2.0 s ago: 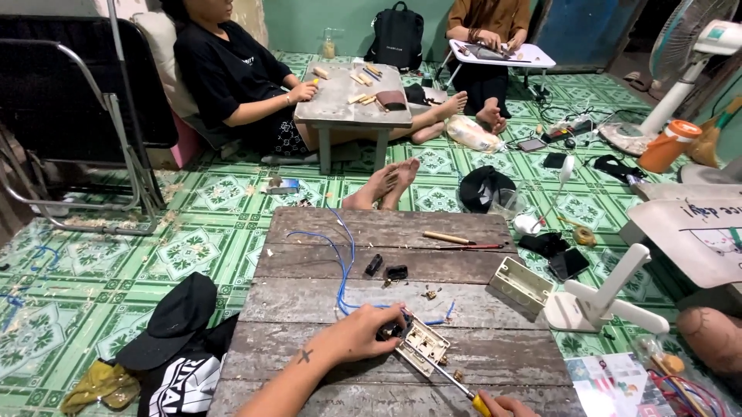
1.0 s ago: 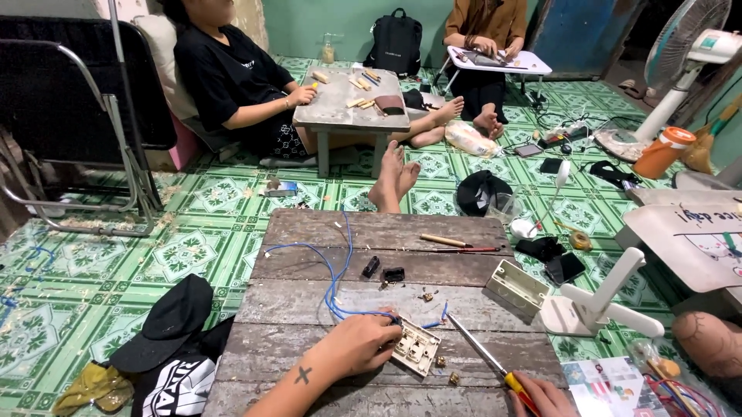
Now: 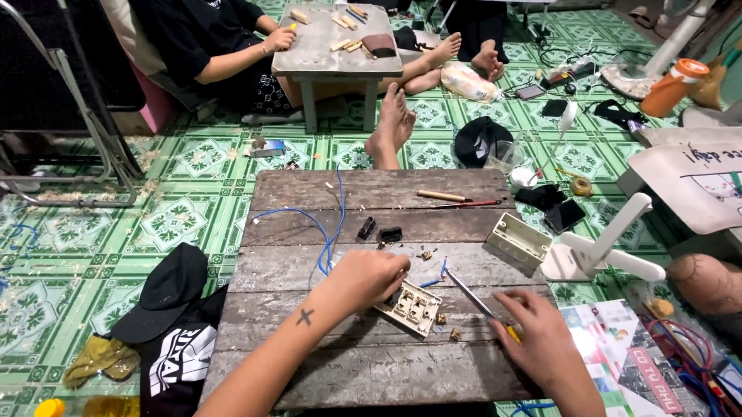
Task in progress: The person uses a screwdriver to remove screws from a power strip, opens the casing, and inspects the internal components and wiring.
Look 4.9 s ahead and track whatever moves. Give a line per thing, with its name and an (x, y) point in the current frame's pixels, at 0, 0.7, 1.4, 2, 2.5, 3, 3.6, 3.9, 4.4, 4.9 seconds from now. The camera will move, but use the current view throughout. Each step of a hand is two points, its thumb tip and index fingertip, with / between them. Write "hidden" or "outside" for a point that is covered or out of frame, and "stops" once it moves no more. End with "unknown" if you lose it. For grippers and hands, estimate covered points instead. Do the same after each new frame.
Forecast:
left hand: (402, 272)/(393, 275) (393, 253)/(391, 251) (380, 302)/(376, 298) (380, 305)/(383, 299) (383, 305)/(386, 301) (388, 307)/(395, 298) (388, 306)/(401, 287) stops
right hand: (492, 322)/(493, 292) (436, 250)/(434, 245) (419, 247)/(417, 247) (417, 261)/(419, 256) (409, 306)/(403, 301) (409, 306)/(402, 302) (408, 310)/(406, 305) stops

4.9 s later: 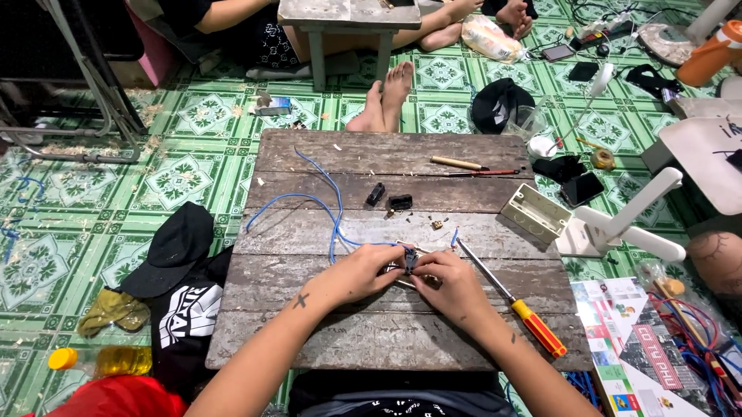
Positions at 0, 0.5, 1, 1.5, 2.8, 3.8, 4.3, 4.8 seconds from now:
screwdriver with red and yellow handle: (512, 299) (512, 299) (512, 299) (512, 299) (527, 302) (473, 333) stops
cream socket plate with blue wires: (415, 264) (415, 264) (414, 263) (420, 268) (430, 271) stops
left hand: (398, 275)/(411, 258) (397, 273)/(412, 254) (397, 273)/(412, 256) (398, 273)/(408, 260) (407, 278)/(405, 269) stops
right hand: (414, 278)/(413, 277) (414, 280)/(413, 276) (416, 276)/(415, 274) (444, 267)/(437, 260) (535, 325)/(540, 307) (488, 356)/(489, 335) (487, 350)/(486, 332) (485, 358)/(489, 342)

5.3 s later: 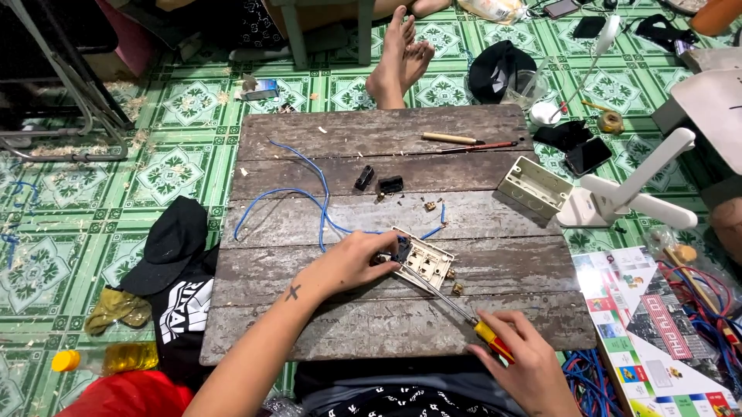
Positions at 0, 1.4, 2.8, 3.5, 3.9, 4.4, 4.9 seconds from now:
right hand: (474, 348)/(479, 308) (473, 348)/(487, 314) (491, 343)/(492, 330) (486, 347)/(493, 325) (488, 348)/(494, 325) (484, 350)/(487, 321) (479, 346)/(482, 322)

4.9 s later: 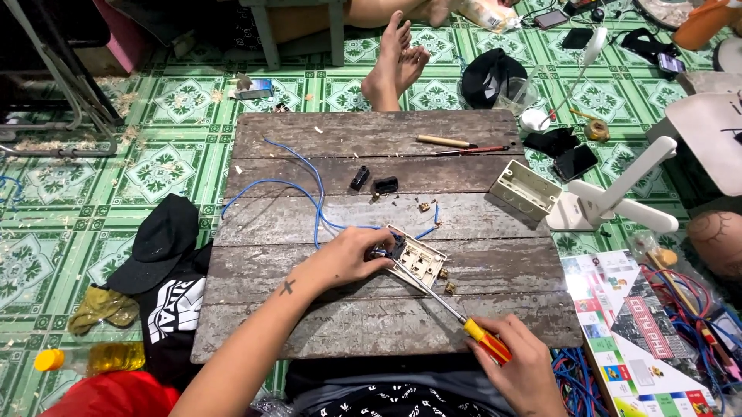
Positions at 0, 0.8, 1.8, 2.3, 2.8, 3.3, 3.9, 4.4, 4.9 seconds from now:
right hand: (471, 344)/(474, 320) (456, 356)/(461, 320) (473, 339)/(473, 324) (473, 338)/(476, 318) (467, 338)/(468, 321) (466, 342)/(476, 330) (469, 337)/(474, 325) (459, 346)/(468, 330) (467, 342)/(470, 324)

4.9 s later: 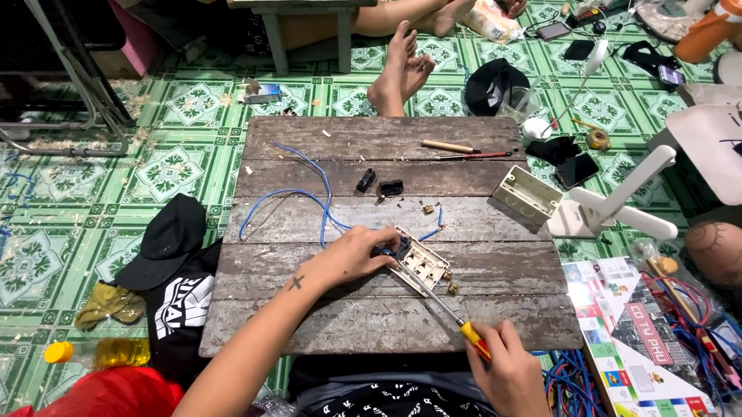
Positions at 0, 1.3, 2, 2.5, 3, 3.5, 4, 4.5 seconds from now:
right hand: (469, 343)/(473, 325) (468, 340)/(472, 314) (476, 343)/(472, 322) (472, 338)/(474, 322) (478, 345)/(468, 312) (468, 339)/(460, 316) (479, 338)/(473, 316) (478, 336)/(475, 312)

